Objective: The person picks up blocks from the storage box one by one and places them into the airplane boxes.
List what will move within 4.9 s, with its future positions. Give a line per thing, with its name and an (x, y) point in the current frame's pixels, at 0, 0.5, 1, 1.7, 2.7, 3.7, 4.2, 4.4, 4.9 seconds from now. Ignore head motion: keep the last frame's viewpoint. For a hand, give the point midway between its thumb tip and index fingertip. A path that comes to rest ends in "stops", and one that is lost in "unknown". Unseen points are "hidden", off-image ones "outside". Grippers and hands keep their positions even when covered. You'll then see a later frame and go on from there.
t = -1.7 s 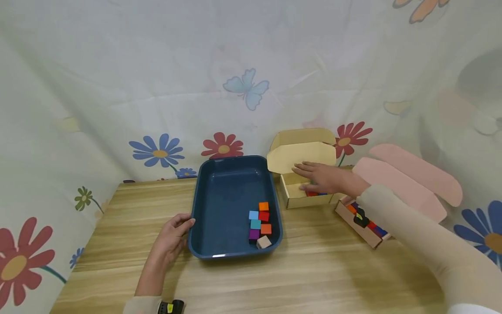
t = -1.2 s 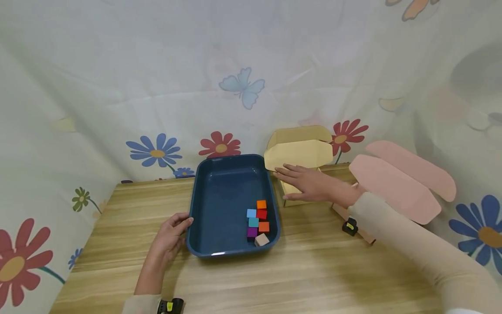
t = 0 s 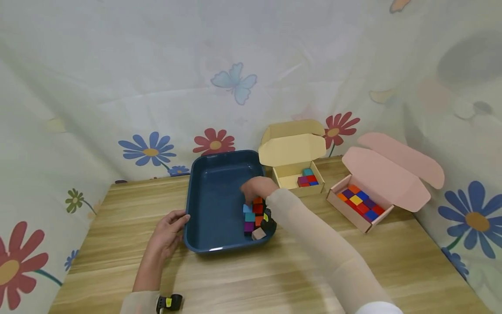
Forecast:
orange block: (257, 201) (257, 201) (251, 195) (254, 182) (287, 170) (298, 172) stops
right hand: (241, 197) (248, 202) (244, 196) (247, 186) (279, 172) (292, 173) (294, 174) (295, 174) (283, 159)

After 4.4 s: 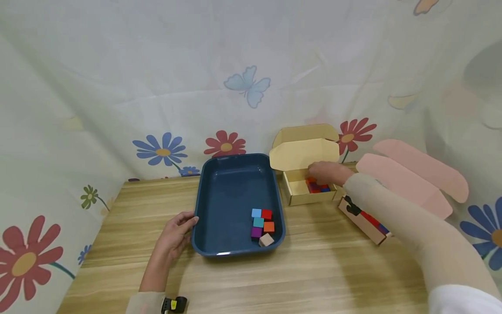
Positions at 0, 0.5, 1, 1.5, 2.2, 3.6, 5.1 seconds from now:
light blue block: (256, 213) (256, 213) (256, 213) (256, 213) hidden (265, 192) (305, 171)
right hand: (306, 179) (294, 163) (263, 176) (226, 197) (246, 218) (258, 196) (297, 174)

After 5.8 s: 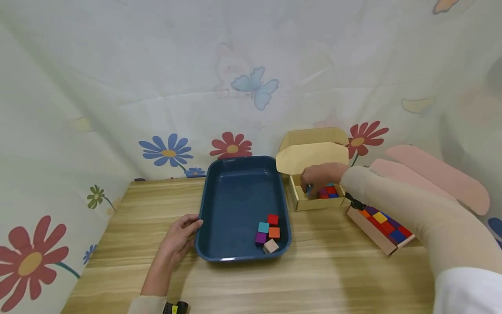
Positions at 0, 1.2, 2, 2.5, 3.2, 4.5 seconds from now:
purple block: (260, 238) (260, 238) (260, 238) hidden hidden (285, 185)
right hand: (302, 195) (291, 178) (252, 221) (251, 246) (261, 239) (281, 186)

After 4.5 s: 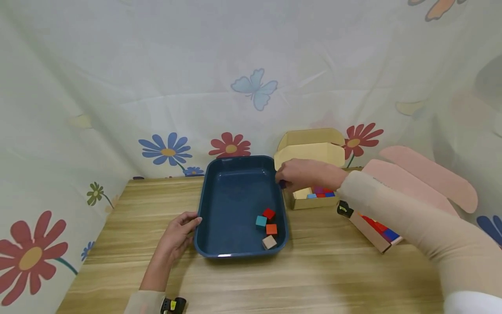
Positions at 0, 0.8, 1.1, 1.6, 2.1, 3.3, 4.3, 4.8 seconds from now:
purple block: (282, 184) (311, 181) (308, 182) (307, 188) (308, 190) hidden (310, 191) (310, 191)
teal block: (261, 222) (261, 222) (261, 222) (261, 222) (261, 222) (261, 222) (260, 225) (260, 210)
right hand: (279, 185) (305, 183) (303, 183) (299, 192) (301, 196) (258, 206) (255, 227) (254, 212)

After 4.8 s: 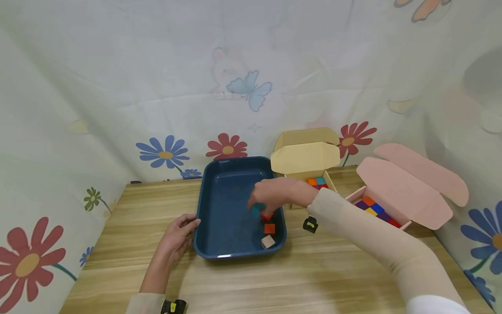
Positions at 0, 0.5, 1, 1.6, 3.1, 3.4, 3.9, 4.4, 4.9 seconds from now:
teal block: (257, 209) (271, 191) (284, 179) (302, 175) hidden hidden hidden hidden (304, 184)
right hand: (251, 211) (264, 192) (277, 181) (293, 176) (295, 185) (296, 186) (285, 180) (257, 210) (255, 220)

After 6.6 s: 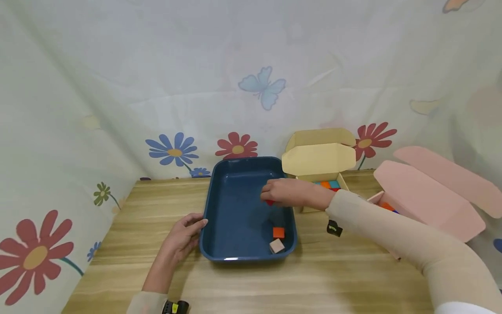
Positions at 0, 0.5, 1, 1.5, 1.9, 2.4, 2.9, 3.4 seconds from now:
red block: (270, 201) (289, 181) (304, 179) (310, 183) (307, 186) stops
right hand: (263, 202) (280, 184) (293, 181) (301, 185) (299, 189) (300, 190) (301, 187) (293, 182)

